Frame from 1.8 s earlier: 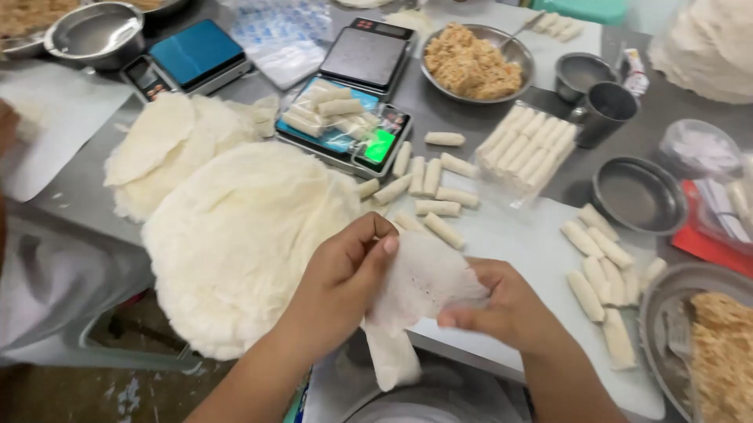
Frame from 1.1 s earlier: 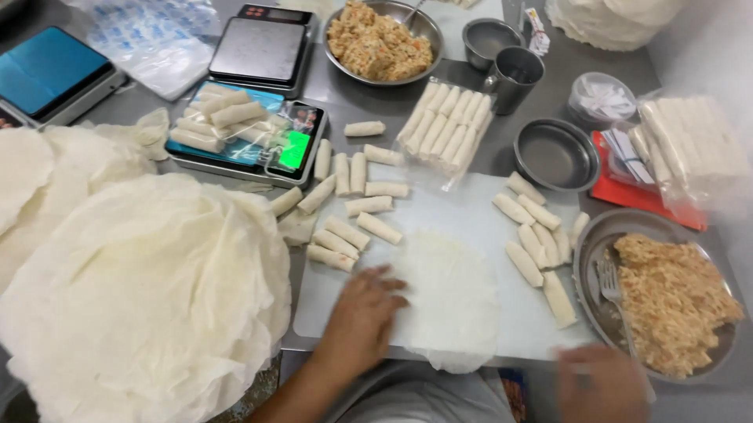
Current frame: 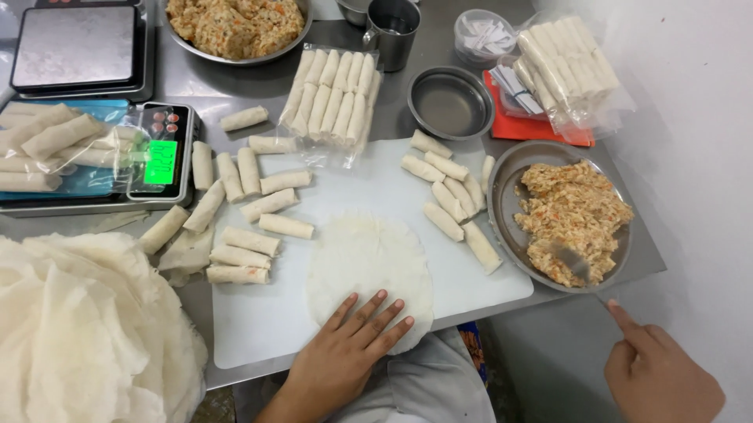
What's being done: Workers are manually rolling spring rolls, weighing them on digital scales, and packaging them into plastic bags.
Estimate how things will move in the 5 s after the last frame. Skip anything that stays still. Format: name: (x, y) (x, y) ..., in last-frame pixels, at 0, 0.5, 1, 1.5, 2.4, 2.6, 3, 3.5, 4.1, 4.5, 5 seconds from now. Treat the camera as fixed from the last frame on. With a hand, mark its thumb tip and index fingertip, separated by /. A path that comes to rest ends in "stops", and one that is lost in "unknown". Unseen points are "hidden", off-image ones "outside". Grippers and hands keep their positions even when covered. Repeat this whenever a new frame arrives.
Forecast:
thin spring roll wrapper: (369, 280) (369, 280) (369, 280) (369, 280) (361, 262) (364, 266) (364, 258) (349, 254) (348, 245) (345, 241) (358, 263)
metal fork: (592, 286) (520, 272) (402, 301) (407, 298) (519, 250) stops
dollop of orange filling: hidden (489, 245) (359, 297) (363, 297) hidden hidden hidden hidden hidden hidden hidden
left hand: (369, 348)/(410, 320) (377, 346)/(386, 329) (370, 350)/(378, 339) (376, 351)/(381, 338) (347, 310)/(374, 290) (353, 309)/(369, 289) (331, 307)/(350, 281) (343, 300)/(346, 265) (338, 275)/(341, 248) (347, 271)/(350, 245) (344, 300)/(344, 296)
right hand: (636, 341)/(612, 301) (552, 302)/(541, 285) (453, 300)/(436, 293) (453, 317)/(438, 296) (381, 296)/(373, 285) (386, 294)/(397, 285) (403, 262)/(427, 281) (355, 306)/(352, 273) (366, 273)/(359, 249) (375, 253)/(351, 243) (377, 289)/(376, 277)

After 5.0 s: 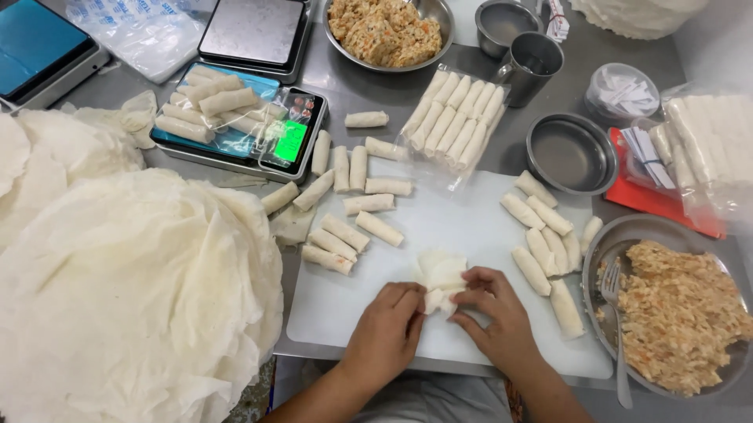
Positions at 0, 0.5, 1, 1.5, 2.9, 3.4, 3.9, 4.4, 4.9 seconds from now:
thin spring roll wrapper: (441, 282) (437, 280) (441, 299) (445, 304) (442, 305) (442, 287) (443, 287) (441, 278) (445, 265)
left hand: (420, 313)/(422, 310) (434, 305)/(419, 283) (433, 345)/(450, 315) (440, 377)/(456, 328) (446, 392)/(454, 321) (415, 317)/(444, 291) (425, 285)/(437, 283) (427, 283)/(432, 274) (423, 272)/(428, 256)
right hand: (451, 313)/(454, 301) (457, 303)/(444, 285) (459, 350)/(447, 313) (533, 162)/(545, 172) (466, 346)/(471, 271) (447, 322)/(450, 290) (448, 287)/(454, 277) (452, 285)/(449, 275) (449, 278)/(452, 261)

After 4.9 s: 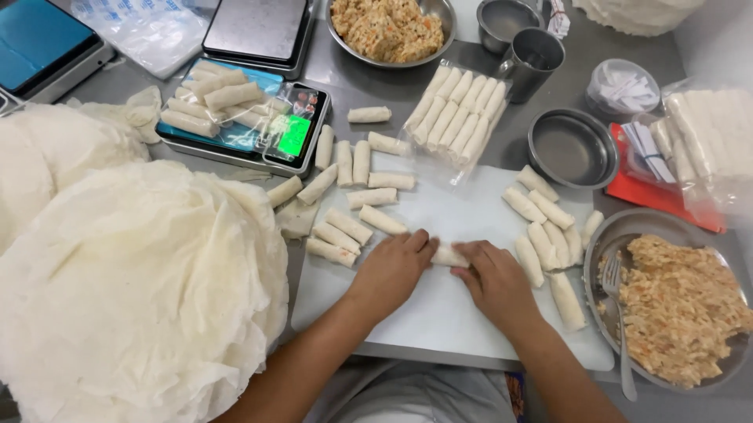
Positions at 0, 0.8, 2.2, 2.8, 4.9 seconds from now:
thin spring roll wrapper: (448, 255) (331, 114) (218, 75) (226, 72) (226, 72)
left hand: (426, 263)/(431, 246) (385, 309)/(391, 281) (367, 301)/(380, 294) (375, 304)/(383, 291) unknown
right hand: (453, 268)/(456, 251) (324, 130)/(327, 96) (228, 113)/(192, 34) (281, 123)/(265, 100) (499, 257)/(498, 239)

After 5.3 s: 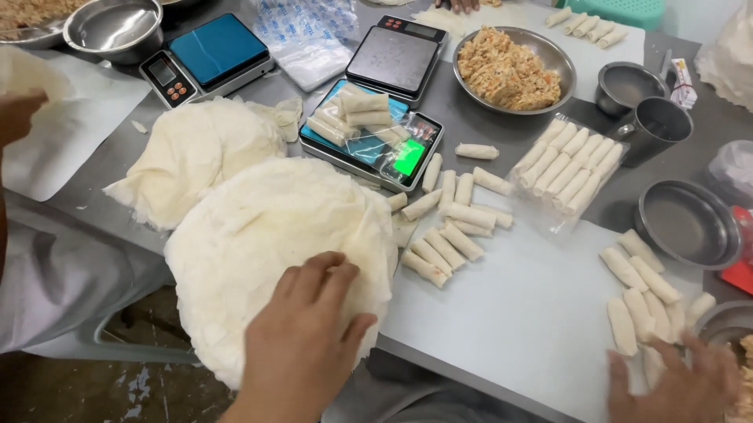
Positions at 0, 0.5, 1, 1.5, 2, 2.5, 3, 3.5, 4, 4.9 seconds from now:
metal fork: (726, 395) (726, 395) (726, 395) (726, 395) (726, 395) (726, 395) (728, 396) outside outside (746, 404)
thin spring roll wrapper: hidden (342, 279) (422, 374) (568, 316) (516, 351) (584, 392) (547, 341) (545, 339) (545, 339) (559, 336)
left hand: (359, 304)/(349, 272) (318, 274)/(326, 266) (419, 326)/(428, 337) (517, 330)/(537, 331) (484, 324)/(489, 297) (553, 335)/(554, 332) (541, 405)/(548, 374) (518, 419)/(547, 393) (524, 411)/(550, 395) (535, 315)/(547, 305)
right hand: (610, 352)/(654, 340) (370, 328)/(362, 290) (478, 383)/(497, 267) (590, 368)/(592, 372) (482, 305)/(490, 281) (636, 413)/(655, 389) outside outside outside outside

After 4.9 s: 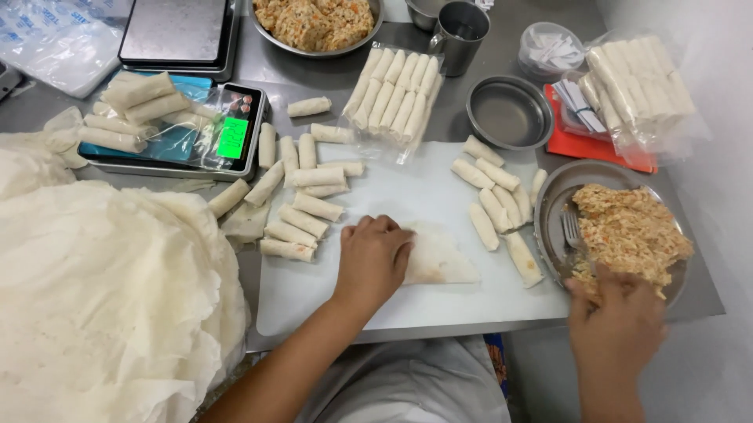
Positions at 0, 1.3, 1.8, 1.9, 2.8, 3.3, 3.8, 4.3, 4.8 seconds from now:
thin spring roll wrapper: (433, 258) (416, 256) (404, 260) (410, 258) (416, 261) (417, 264) (418, 262) (413, 254) (411, 247)
left hand: (407, 249)/(414, 235) (400, 299)/(419, 266) (380, 298)/(397, 268) (397, 303)/(412, 274) (428, 329)/(423, 276) (428, 331)/(423, 275) (405, 309)/(415, 271) (402, 273)/(404, 259) (394, 255)/(400, 253)
right hand: (578, 285)/(596, 270) (438, 266)/(466, 289) (416, 291)/(417, 273) (420, 271)/(419, 272) (481, 163)/(508, 120) (416, 266)/(401, 219) (428, 298)/(421, 278) (424, 274)/(421, 248) (424, 258)/(417, 249)

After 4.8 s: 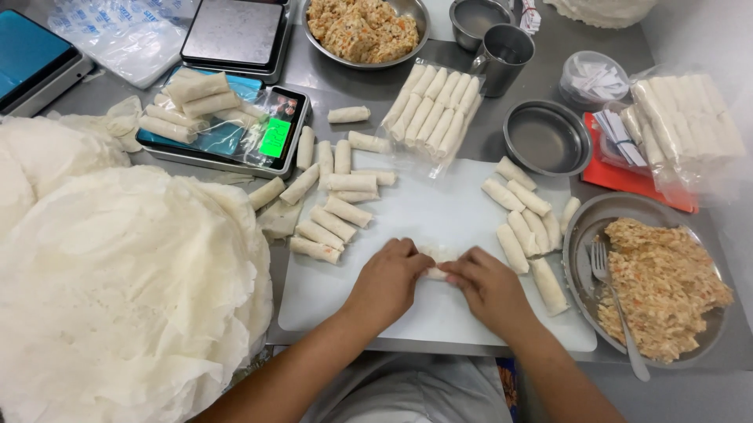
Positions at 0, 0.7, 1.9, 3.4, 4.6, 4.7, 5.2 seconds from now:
thin spring roll wrapper: (437, 263) (436, 270) (370, 193) (208, 134) (439, 265) (441, 266) (497, 291)
clear plastic bag of spring rolls: (200, 118) (200, 118) (200, 118) (200, 118) (419, 254) (421, 254) (430, 255)
small white spring roll: hidden hidden hidden hidden (431, 288) (431, 288) (413, 289)
left hand: (419, 269)/(424, 267) (420, 266)/(426, 262) (366, 306)/(373, 277) (369, 297)/(369, 294) (376, 302)/(380, 272) (389, 298)/(391, 271) (414, 293)/(424, 270)
right hand: (448, 276)/(442, 266) (448, 271)/(442, 262) (375, 181)/(365, 163) (204, 138)/(187, 29) (433, 280)/(440, 255) (448, 273)/(458, 260) (505, 293)/(494, 262)

